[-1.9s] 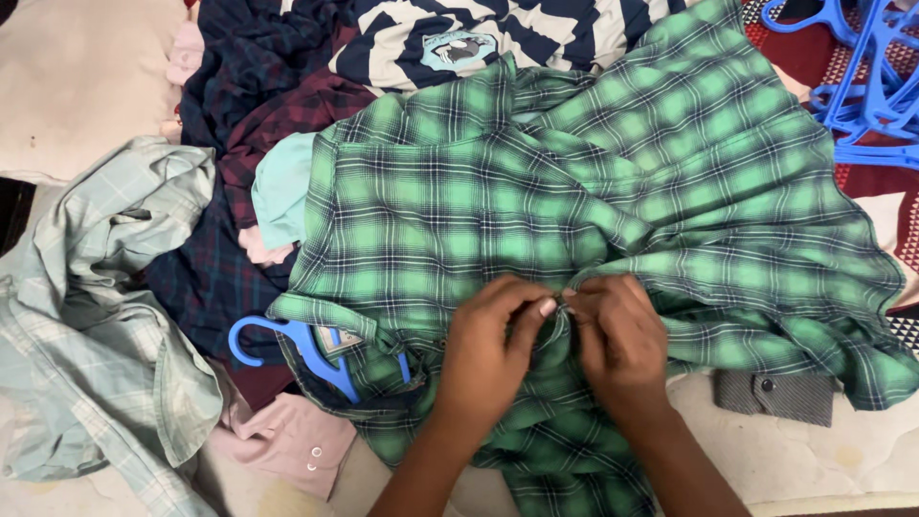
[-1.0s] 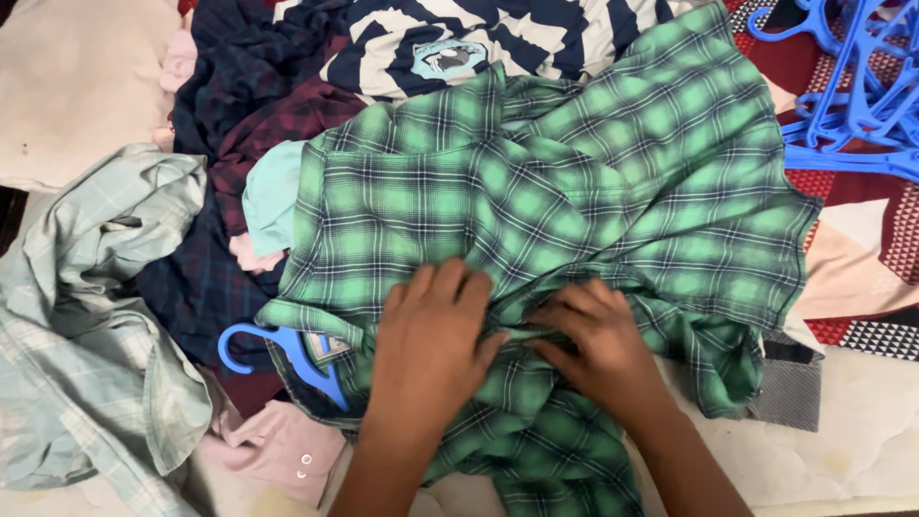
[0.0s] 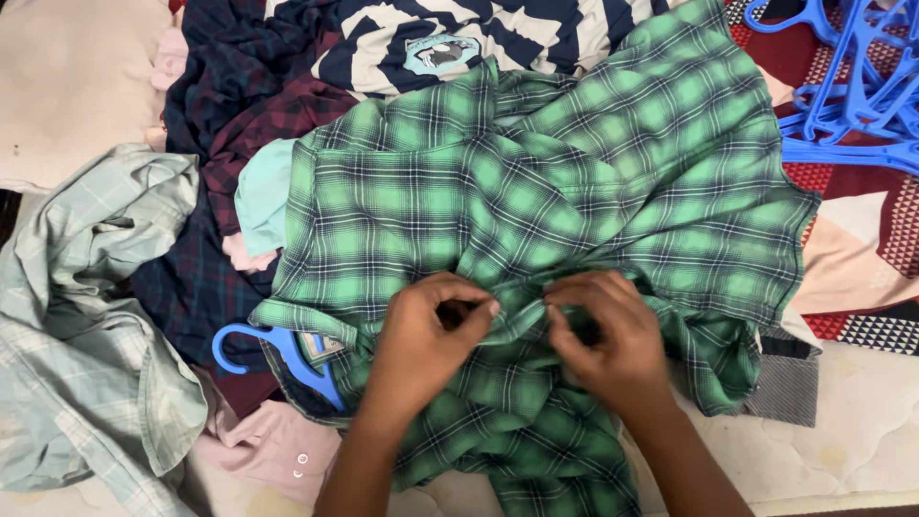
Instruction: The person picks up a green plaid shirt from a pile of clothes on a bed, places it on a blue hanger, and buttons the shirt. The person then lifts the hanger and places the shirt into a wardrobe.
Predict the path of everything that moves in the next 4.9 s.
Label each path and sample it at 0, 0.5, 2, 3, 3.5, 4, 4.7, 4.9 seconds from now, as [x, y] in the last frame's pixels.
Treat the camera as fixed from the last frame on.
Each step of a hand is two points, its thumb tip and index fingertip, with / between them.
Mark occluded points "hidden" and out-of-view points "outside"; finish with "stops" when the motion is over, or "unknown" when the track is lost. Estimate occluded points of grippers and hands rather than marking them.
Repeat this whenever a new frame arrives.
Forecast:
left hand: [491, 312]/[488, 305] [504, 336]/[514, 287] [527, 326]/[524, 312] [497, 381]/[494, 345] [491, 334]/[483, 322] [489, 304]/[486, 287] [471, 325]/[482, 309] [458, 329]/[467, 314]
right hand: [553, 318]/[558, 301] [538, 326]/[534, 309] [540, 321]/[533, 300] [576, 301]/[575, 292] [583, 293]/[590, 287] [571, 301]/[580, 292] [575, 293]/[575, 278] [575, 293]/[575, 280]

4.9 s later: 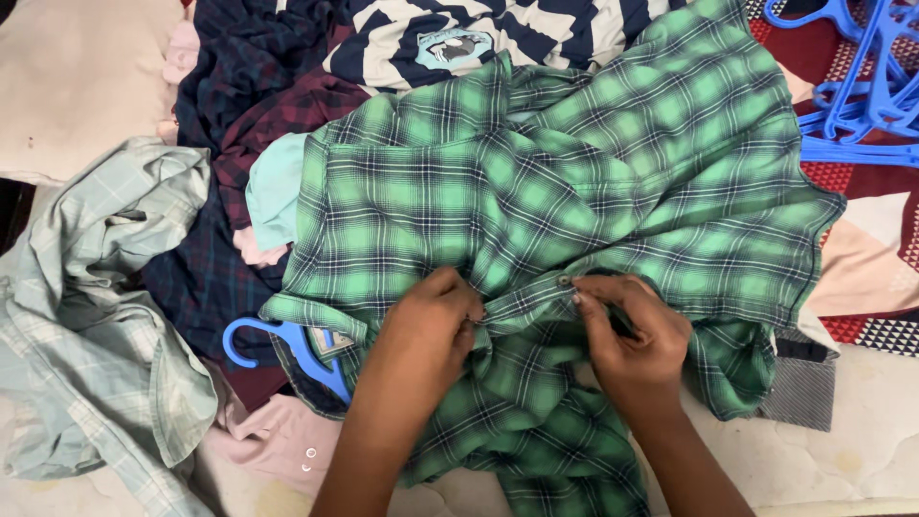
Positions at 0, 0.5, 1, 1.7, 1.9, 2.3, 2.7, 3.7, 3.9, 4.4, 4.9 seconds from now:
green plaid shirt: [554, 244] [536, 246] [534, 247] [533, 249] [533, 248] [531, 245] [529, 240] stops
left hand: [466, 327]/[474, 312] [378, 348]/[396, 331] [552, 317]/[563, 290] [551, 293]/[547, 281] [553, 293]/[552, 280] [552, 288]/[553, 279] [551, 281]/[548, 275] [547, 284]/[550, 277] [549, 285]/[555, 278] [544, 287]/[552, 276] [569, 305]/[560, 289]
right hand: [583, 294]/[584, 280] [579, 307]/[579, 297] [569, 338]/[572, 306] [565, 305]/[564, 288] [571, 294]/[568, 285] [581, 289]/[584, 283] [576, 303]/[579, 289] [570, 298]/[577, 288] [572, 298]/[577, 287] [569, 297]/[570, 282] [580, 288]/[580, 283]

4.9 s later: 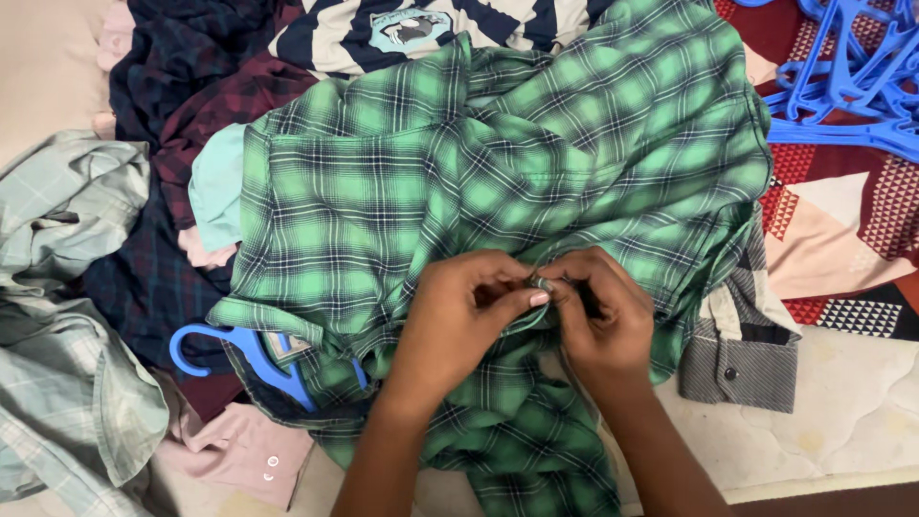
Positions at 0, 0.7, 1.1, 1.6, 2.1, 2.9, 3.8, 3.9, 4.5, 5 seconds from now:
green plaid shirt: [491, 234] [488, 235] [487, 242] [482, 234] [490, 235] [492, 233] [494, 235] [494, 235] [502, 240] [537, 280]
blue plastic hanger: [253, 352] [253, 352] [253, 352] [253, 352] [253, 352] [253, 352] [253, 352] [253, 352] [253, 352] [264, 401]
left hand: [540, 297]/[531, 280] [423, 295]/[440, 290] [513, 302]/[460, 286] [513, 296]/[531, 271] [531, 300]/[526, 287] [537, 290]/[542, 285] [550, 301]/[548, 288] [553, 298]/[553, 285] [464, 266]/[461, 271] [268, 360]/[225, 338]
right hand: [551, 279]/[552, 273] [586, 294]/[574, 260] [567, 323]/[590, 331] [569, 327]/[556, 317] [557, 334]/[550, 320] [559, 307]/[560, 290] [574, 294]/[576, 288] [578, 295]/[578, 288] [616, 270]/[617, 269] [815, 296]/[845, 288]

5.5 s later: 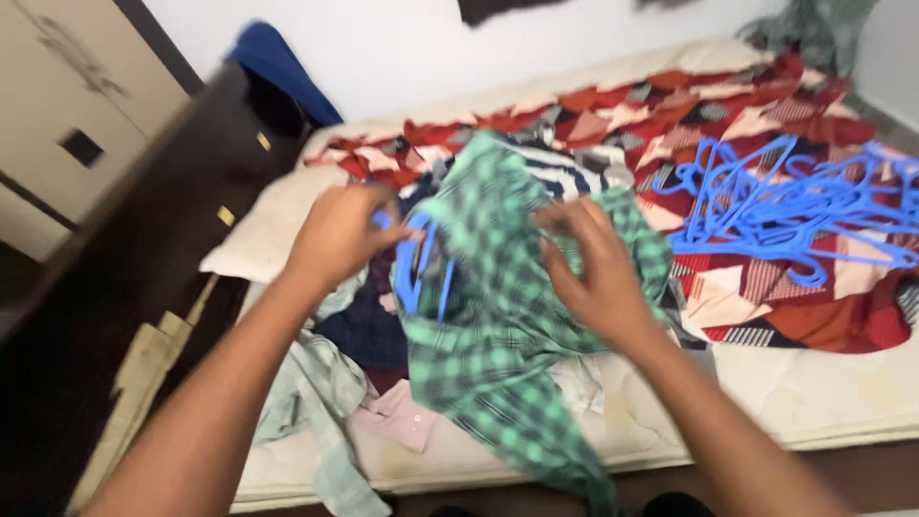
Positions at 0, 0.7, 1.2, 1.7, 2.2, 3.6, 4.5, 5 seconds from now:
green plaid shirt: [510, 294] [544, 369] [512, 384] [553, 344] [488, 345] [427, 354] [525, 281] [494, 251]
blue plastic hanger: [409, 247] outside hidden hidden hidden hidden hidden outside
left hand: [414, 238]/[385, 228] [278, 99]/outside outside outside unknown
right hand: [546, 247]/[540, 219] outside outside outside outside outside outside outside

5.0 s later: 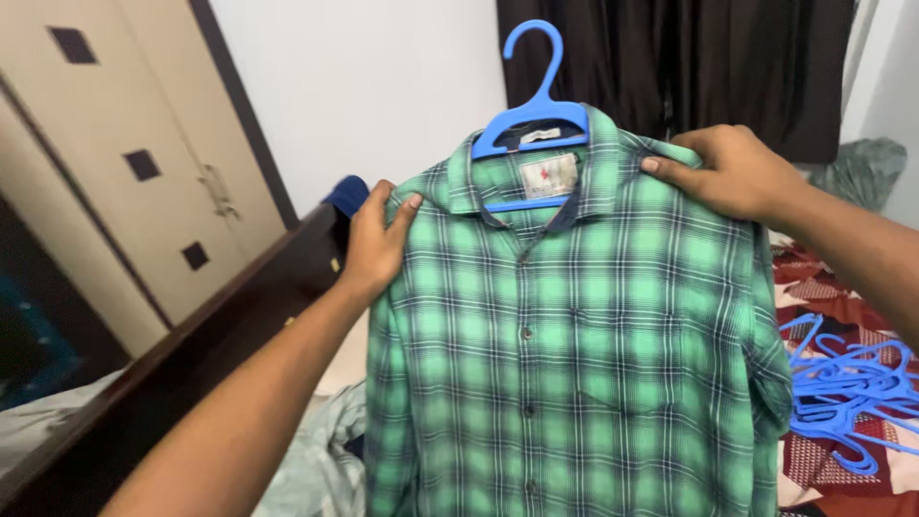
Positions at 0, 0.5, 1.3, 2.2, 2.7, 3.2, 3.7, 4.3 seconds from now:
green plaid shirt: [567, 337] [537, 299] [355, 318] outside hidden outside outside outside
blue plastic hanger: [536, 115] [526, 133] [235, 135] outside hidden hidden hidden outside
left hand: [418, 196]/[401, 204] [427, 208]/[415, 206] [83, 291]/[105, 302] unknown
right hand: [645, 167]/[661, 164] [612, 180]/[631, 180] [380, 171]/[402, 187] outside outside outside outside outside

